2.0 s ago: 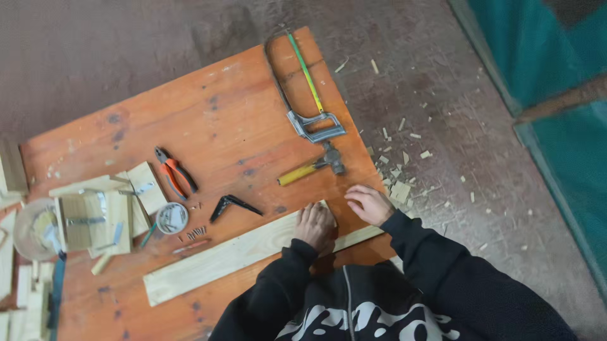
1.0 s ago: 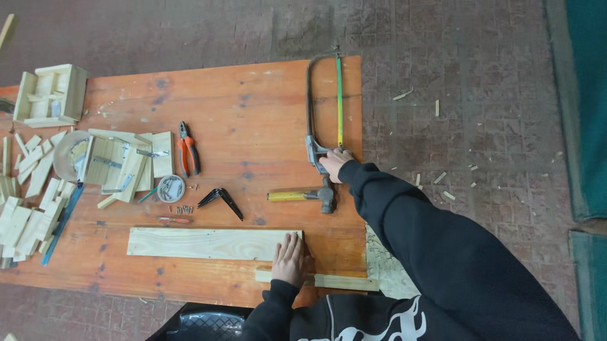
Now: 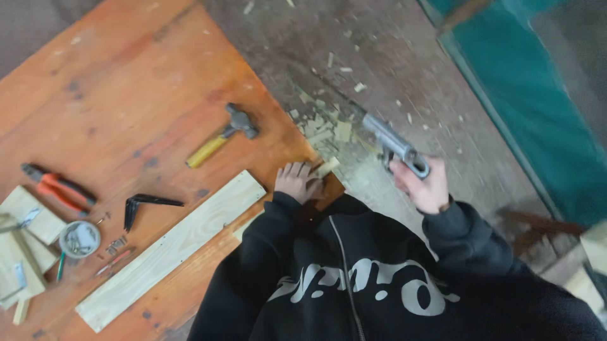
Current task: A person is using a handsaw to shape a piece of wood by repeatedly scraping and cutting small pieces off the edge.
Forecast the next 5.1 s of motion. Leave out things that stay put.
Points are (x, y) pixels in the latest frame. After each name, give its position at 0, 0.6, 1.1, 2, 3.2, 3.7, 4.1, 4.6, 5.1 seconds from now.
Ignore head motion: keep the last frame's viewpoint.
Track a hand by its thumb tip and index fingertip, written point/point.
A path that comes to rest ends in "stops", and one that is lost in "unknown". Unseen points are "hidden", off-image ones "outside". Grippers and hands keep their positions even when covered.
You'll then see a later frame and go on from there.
hacksaw with grey handle: (358, 112) (368, 160) (380, 157) (361, 155) (364, 160) (365, 161) (364, 163) (338, 141) (371, 163)
thin narrow wood strip: (322, 170) (245, 234) (258, 224) (246, 237) stops
left hand: (319, 181)/(309, 166) (330, 172)/(320, 160) (326, 173)/(318, 171) stops
right hand: (392, 161)/(400, 183) (385, 207)/(393, 227) (398, 201)/(412, 223) (385, 201)/(397, 227) (390, 204)/(405, 232) (393, 206)/(406, 232) (389, 206)/(404, 235) (360, 181)/(369, 205) (404, 213)/(405, 239)

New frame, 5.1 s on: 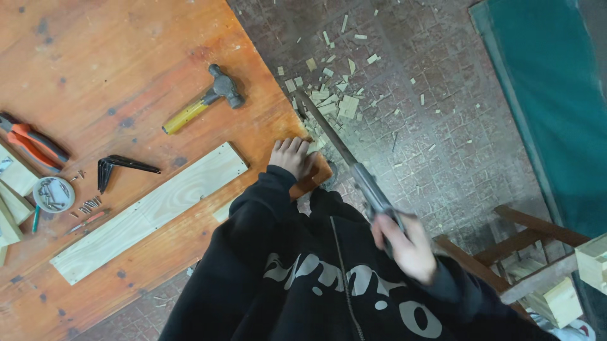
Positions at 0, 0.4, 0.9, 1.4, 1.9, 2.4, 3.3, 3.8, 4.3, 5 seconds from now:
hacksaw with grey handle: (349, 159) (323, 124) (313, 123) (345, 156) (343, 148) (317, 117) (348, 152) (330, 136) (316, 129) (319, 122)
right hand: (381, 217)/(379, 244) (345, 169)/(349, 189) (332, 167)/(344, 193) (373, 203)/(384, 221) (367, 194)/(374, 215) (333, 152)/(340, 180) (376, 197)/(389, 232) (363, 176)/(377, 206) (338, 174)/(347, 198) (337, 163)/(347, 191)

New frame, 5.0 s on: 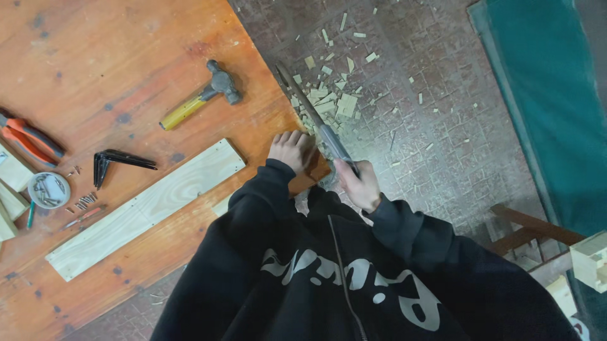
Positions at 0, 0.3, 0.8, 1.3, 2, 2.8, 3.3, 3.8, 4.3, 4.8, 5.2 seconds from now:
hacksaw with grey handle: (316, 118) (356, 160) (331, 132) (333, 138) (329, 131) (323, 132) (324, 144) (343, 158) (361, 180) (352, 172) (322, 128)
thin narrow wood strip: (221, 207) (223, 206) (221, 203) (221, 202) (223, 210) (226, 219) stops
left hand: (312, 151)/(304, 142) (316, 143)/(305, 140) (312, 148)/(305, 141) (319, 155)/(308, 152) (326, 168)/(312, 161) (328, 167)/(314, 163) (327, 167)/(313, 161) (329, 164)/(313, 161) (329, 165)/(315, 162) (331, 166)/(314, 161) (322, 164)/(312, 161)
right hand: (334, 159)/(344, 188) (391, 216)/(398, 247) (362, 175)/(365, 199) (353, 177)/(366, 208) (345, 171)/(355, 200) (340, 177)/(343, 202) (344, 189)/(348, 214) (370, 207)/(375, 230) (404, 238)/(403, 274) (386, 237)/(394, 256) (342, 170)/(347, 198)

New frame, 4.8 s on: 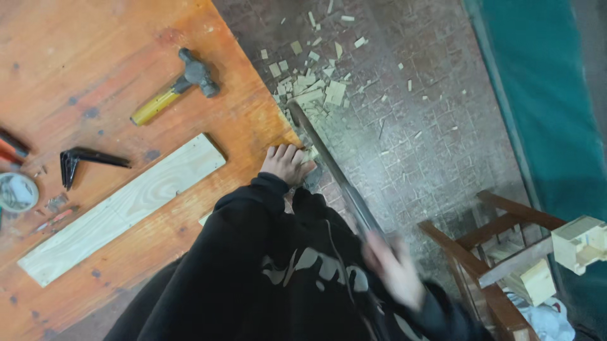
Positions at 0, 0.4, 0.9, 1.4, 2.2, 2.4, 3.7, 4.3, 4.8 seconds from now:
hacksaw with grey handle: (336, 170) (306, 124) (312, 138) (339, 176) (315, 144) (304, 125) (315, 139) (314, 140) (319, 135)
left hand: (316, 162)/(298, 157) (307, 160)/(297, 157) (314, 165)/(300, 158) (316, 163)/(299, 158) (311, 159)/(299, 159) (307, 160)/(297, 160) (298, 168)/(298, 157) (303, 165)/(300, 158) (303, 165)/(302, 155)
right hand: (370, 238)/(378, 257) (327, 167)/(332, 197) (339, 187)/(340, 213) (372, 236)/(380, 268) (322, 194)/(336, 202) (310, 170)/(324, 185) (332, 191)/(342, 214) stops

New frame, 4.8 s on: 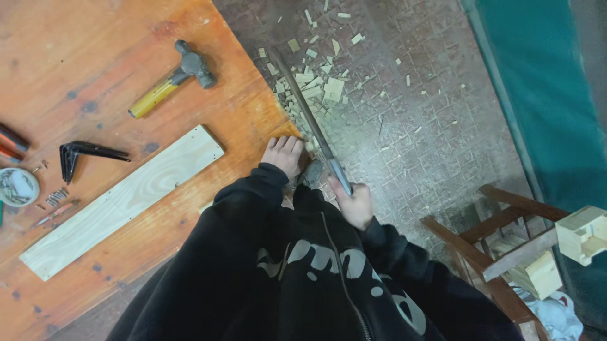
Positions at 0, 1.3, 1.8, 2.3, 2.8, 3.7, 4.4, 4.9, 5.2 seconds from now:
hacksaw with grey handle: (314, 125) (319, 140) (319, 136) (336, 160) (337, 158) (337, 156) (333, 158) (320, 144) (330, 147)
thin narrow wood strip: (206, 207) (210, 199) (311, 145) (306, 144) (303, 146) (299, 146) (304, 150) (305, 152) (307, 156)
left hand: (299, 156)/(298, 146) (308, 160)/(302, 155) (303, 157)/(299, 147) (303, 156)/(293, 150) (294, 158)/(295, 142) (293, 162)/(289, 144) (295, 164)/(293, 147) stops
right hand: (330, 182)/(337, 203) (340, 197)/(349, 217) (339, 193)/(348, 213) (367, 217)/(379, 242) (367, 211)/(382, 240) (365, 206)/(377, 237) (358, 209)/(371, 233) (349, 202)/(362, 220) (350, 208)/(354, 228)

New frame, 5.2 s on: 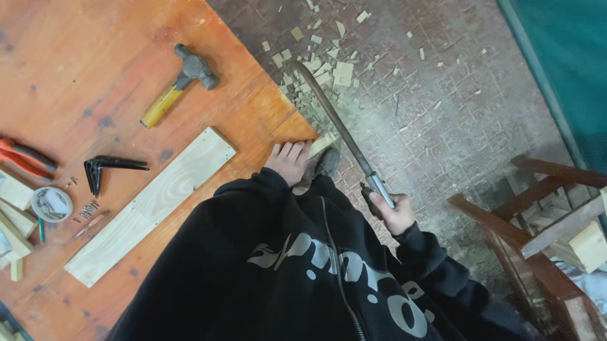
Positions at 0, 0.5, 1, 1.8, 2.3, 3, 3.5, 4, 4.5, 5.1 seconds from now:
hacksaw with grey handle: (343, 133) (334, 125) (335, 130) (341, 132) (334, 126) (318, 119) (326, 114) (341, 135) (326, 121) (340, 139)
thin narrow wood strip: (321, 144) (318, 147) (326, 142) (325, 142) hidden hidden hidden (321, 131) stops
left hand: (310, 158)/(311, 142) (313, 161)/(310, 145) (326, 151)/(316, 143) (322, 149)/(314, 145) (323, 149)/(317, 145) (314, 142)/(306, 138) stops
right hand: (370, 194)/(376, 214) (367, 179)/(378, 203) (368, 182)/(381, 201) (366, 215)/(371, 207) (358, 186)/(365, 194) (346, 169)/(364, 186) (354, 164)/(362, 189) (376, 185)/(385, 210) (351, 168)/(360, 189) (371, 188)/(377, 205)

